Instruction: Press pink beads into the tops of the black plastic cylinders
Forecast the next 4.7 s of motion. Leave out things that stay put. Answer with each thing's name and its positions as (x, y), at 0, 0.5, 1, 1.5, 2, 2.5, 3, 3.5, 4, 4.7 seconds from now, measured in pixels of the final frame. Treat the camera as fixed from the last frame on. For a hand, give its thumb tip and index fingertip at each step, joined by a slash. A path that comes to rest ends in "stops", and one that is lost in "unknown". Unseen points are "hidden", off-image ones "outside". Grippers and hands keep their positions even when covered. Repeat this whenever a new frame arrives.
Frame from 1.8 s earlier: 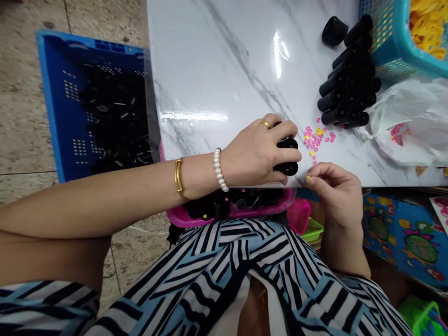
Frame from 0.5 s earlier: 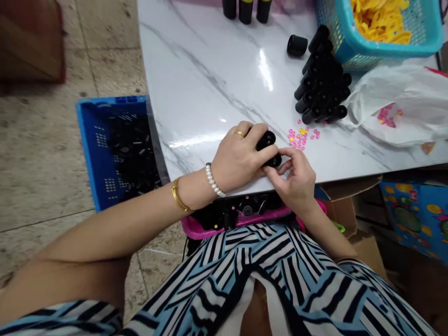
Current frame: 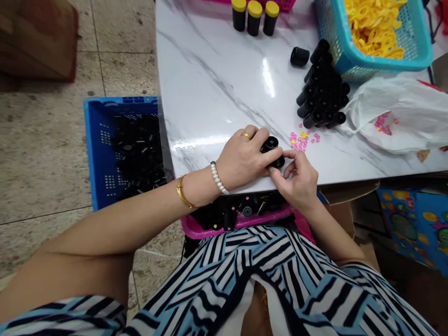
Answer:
black plastic cylinder: (278, 161) (301, 155) (295, 158) (285, 167) (282, 169) (283, 169) (286, 168) (283, 170) (284, 171) (285, 167)
black plastic cylinder: (270, 145) (273, 151) (271, 153) (268, 151) (270, 153) (271, 152) (276, 153) (277, 153) (276, 155) (279, 149)
small pink bead: hidden hidden hidden hidden hidden hidden (295, 177) hidden hidden (287, 166)
left hand: (278, 164)/(276, 150) (272, 160)/(281, 157) (282, 170)/(277, 160) (282, 186)/(281, 155) (281, 175)/(284, 157) (282, 180)/(286, 154) (282, 171)/(284, 159) stops
right hand: (273, 169)/(280, 156) (304, 142)/(310, 148) (294, 162)/(295, 154) (280, 177)/(293, 157) (282, 183)/(286, 165) (303, 176)/(307, 161) (294, 183)/(290, 178) (287, 167)/(290, 168) (286, 162)/(295, 166) (287, 164)/(295, 165)

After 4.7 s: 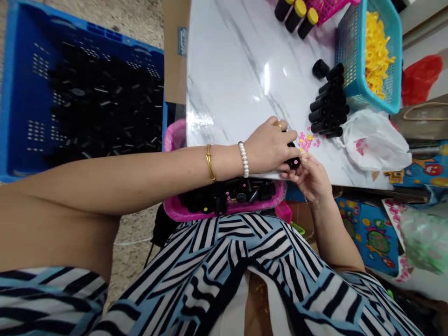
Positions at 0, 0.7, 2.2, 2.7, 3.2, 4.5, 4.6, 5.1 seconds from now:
black plastic cylinder: (291, 146) (287, 151) (290, 165) (292, 167) (293, 167) (286, 181) hidden hidden
left hand: (292, 166)/(293, 155) (289, 164)/(301, 155) (287, 168)/(286, 157) (298, 171)/(287, 160) (290, 173)/(290, 159) (277, 200)/(296, 203) (276, 204)/(296, 201) (295, 160)/(290, 157)
right hand: (299, 160)/(301, 162) (291, 161)/(292, 160) (302, 163)/(304, 164) (295, 163)/(299, 165) (292, 159)/(298, 162) (290, 195)/(293, 182) (296, 189)/(298, 174) (302, 159)/(302, 158)

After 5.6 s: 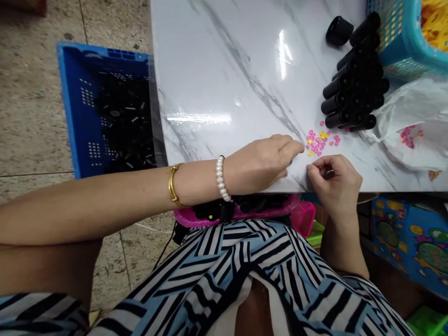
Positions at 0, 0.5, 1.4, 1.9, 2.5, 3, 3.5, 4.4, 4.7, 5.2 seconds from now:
black plastic cylinder: hidden (282, 163) (286, 164) (287, 168) (286, 166) (288, 175) (285, 175) hidden hidden hidden
small yellow bead: hidden hidden hidden (309, 162) (302, 168) (296, 176) hidden hidden hidden hidden
left hand: (284, 166)/(295, 157) (278, 173)/(285, 154) (278, 171)/(281, 158) (277, 173)/(283, 160) (279, 176)/(285, 159) (283, 180)/(280, 170) (286, 184)/(281, 171) (278, 216)/(289, 200) (344, 131)/(362, 86) (339, 108)/(360, 95)
right hand: (314, 165)/(316, 166) (317, 162)/(319, 155) (320, 162)/(322, 154) (312, 162)/(316, 162) (302, 172)/(306, 168) (294, 176)/(297, 173) (285, 172)/(293, 169) (311, 197)/(313, 200) (356, 143)/(367, 135) (342, 164)/(342, 158)

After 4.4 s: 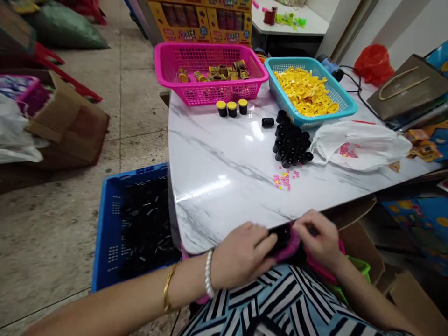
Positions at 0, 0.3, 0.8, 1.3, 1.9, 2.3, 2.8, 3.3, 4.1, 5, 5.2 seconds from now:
black plastic cylinder: hidden hidden hidden (276, 149) (253, 178) (255, 182) (258, 183) (261, 185) hidden hidden hidden
black plastic cylinder: hidden hidden hidden hidden (256, 199) (252, 199) (252, 199) (252, 199) (262, 207) stops
left hand: (273, 249)/(276, 231) (296, 166)/(289, 141) (287, 154)/(294, 144) (272, 154)/(280, 146) (251, 204)/(260, 194) (245, 194)/(254, 186) (259, 188)/(263, 185) (256, 187)/(261, 181) (259, 205)/(256, 201) (255, 209)/(254, 211) (254, 210)/(255, 211)
right hand: (295, 222)/(298, 224) (309, 170)/(314, 163) (305, 188)/(302, 184) (293, 188)/(292, 190) (296, 195)/(296, 187) (293, 196)/(293, 193) (289, 194)/(290, 190) (263, 185)/(265, 182) (268, 192)/(271, 187) (265, 204)/(266, 202) (270, 203)/(273, 202)

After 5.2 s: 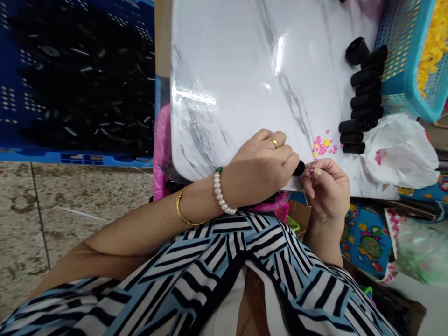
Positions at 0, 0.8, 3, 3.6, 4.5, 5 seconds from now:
black plastic cylinder: hidden hidden hidden (251, 197) (293, 130) (293, 130)
black plastic cylinder: hidden hidden hidden (209, 214) (275, 163) hidden
left hand: (288, 167)/(284, 167) (287, 166)/(284, 168) (190, 211)/(210, 203) (244, 216)/(260, 185) (290, 166)/(302, 146) (305, 172)/(302, 158)
right hand: (312, 169)/(313, 170) (299, 170)/(301, 166) (351, 155)/(338, 156) (243, 218)/(231, 203) (318, 177)/(343, 160) (302, 187)/(315, 171)

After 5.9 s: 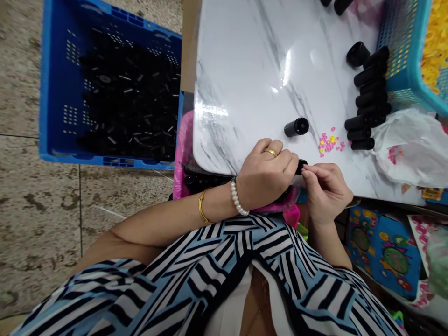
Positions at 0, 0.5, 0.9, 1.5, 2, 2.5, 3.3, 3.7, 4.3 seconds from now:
black plastic cylinder: (301, 167) (302, 167) (299, 169) (300, 140) stops
black plastic cylinder: hidden hidden hidden (286, 164) (297, 169) (295, 168) (295, 169) stops
small pink bead: hidden hidden (300, 169) (304, 139) stops
left hand: (296, 167)/(290, 164) (298, 167)/(289, 168) (296, 163)/(287, 167) (286, 169)/(292, 146) (294, 173)/(296, 160) (298, 172)/(288, 163) (300, 172)/(287, 165) (294, 167)/(287, 166) (293, 165)/(286, 167)
right hand: (305, 171)/(306, 168) (303, 164)/(308, 168) (303, 161)/(310, 162) (300, 156)/(309, 141) (335, 161)/(337, 150) (295, 189)/(303, 172) (297, 169)/(300, 169) (298, 167)/(304, 168) (300, 162)/(307, 165)

